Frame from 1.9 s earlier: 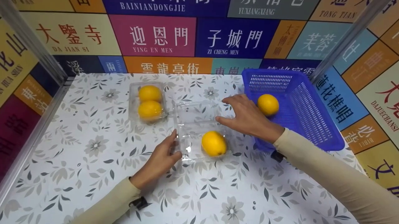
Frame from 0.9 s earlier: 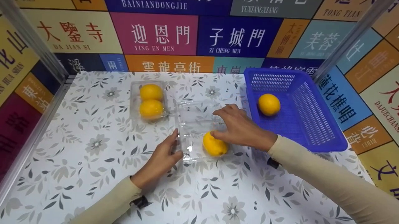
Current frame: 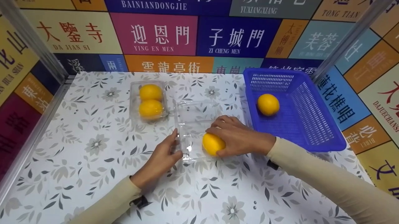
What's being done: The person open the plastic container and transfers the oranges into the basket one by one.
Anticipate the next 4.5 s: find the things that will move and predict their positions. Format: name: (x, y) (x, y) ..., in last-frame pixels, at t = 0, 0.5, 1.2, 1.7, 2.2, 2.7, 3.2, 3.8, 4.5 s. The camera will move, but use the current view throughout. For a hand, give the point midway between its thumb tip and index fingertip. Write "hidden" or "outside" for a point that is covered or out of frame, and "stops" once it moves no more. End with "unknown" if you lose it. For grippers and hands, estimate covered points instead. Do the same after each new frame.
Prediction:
orange: (214, 144) (214, 144) (211, 141) (210, 140) (210, 136) (209, 134) (214, 129) (222, 123) (230, 119)
right hand: (215, 140) (215, 141) (211, 139) (210, 138) (210, 133) (210, 131) (214, 128) (222, 121) (231, 116)

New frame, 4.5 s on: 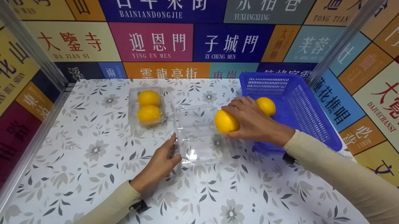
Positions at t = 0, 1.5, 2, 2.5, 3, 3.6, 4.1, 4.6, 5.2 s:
orange: (227, 122) (244, 109) (250, 105) (254, 103) (261, 101) (270, 99) (278, 98) (285, 98) (288, 100)
right hand: (227, 120) (244, 107) (250, 103) (255, 101) (262, 100) (271, 97) (279, 96) (286, 95) (287, 98)

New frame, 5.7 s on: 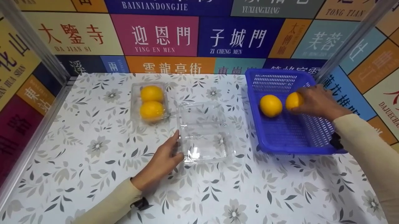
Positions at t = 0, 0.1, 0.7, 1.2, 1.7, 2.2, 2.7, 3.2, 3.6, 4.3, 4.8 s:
orange: (295, 103) (295, 104) (297, 110) (298, 113) stops
right hand: (295, 100) (295, 101) (296, 107) (291, 93) (285, 88) (280, 88) (276, 91) (271, 92) (264, 98) (251, 110) (246, 116)

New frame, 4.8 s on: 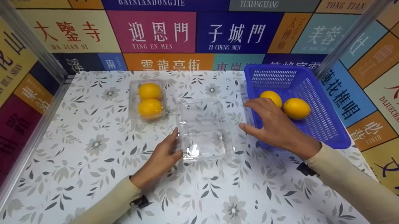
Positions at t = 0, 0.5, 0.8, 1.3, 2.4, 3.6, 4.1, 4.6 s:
open clear plastic container: (203, 129) (203, 129) (203, 129) (203, 129) (203, 130) (193, 148) (184, 158) (167, 165)
left hand: (183, 136) (182, 136) (183, 136) (183, 136) (183, 136) (171, 157) (163, 170) (146, 180)
right hand: (245, 112) (239, 119) (235, 123) (229, 131) (228, 130) (221, 148) (212, 159) (196, 162)

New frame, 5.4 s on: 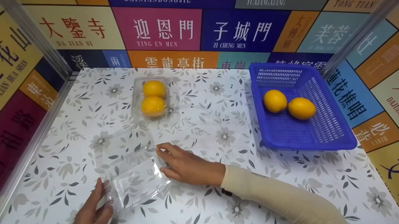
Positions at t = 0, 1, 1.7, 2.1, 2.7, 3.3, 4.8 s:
open clear plastic container: (131, 167) (115, 142) (115, 132) (110, 128) stops
right hand: (161, 157) (143, 134) (141, 125) (152, 125) (169, 123) (179, 113) (176, 107)

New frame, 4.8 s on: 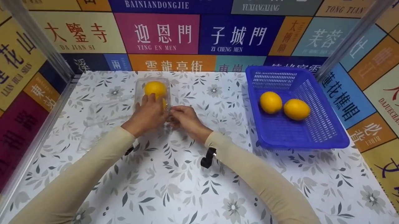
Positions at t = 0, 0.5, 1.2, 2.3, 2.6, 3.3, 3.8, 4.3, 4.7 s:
closed clear container with two oranges: (153, 99) (154, 99) (162, 102) (185, 108) (188, 111) (198, 120) (201, 125) (206, 131) (208, 133)
left hand: (170, 104) (171, 106) (178, 110) (194, 118) (196, 121) (197, 133) (197, 137) (201, 138) (201, 142)
right hand: (174, 108) (176, 106) (181, 110) (196, 124) (204, 125) (232, 113) (235, 118) (232, 125) (230, 130)

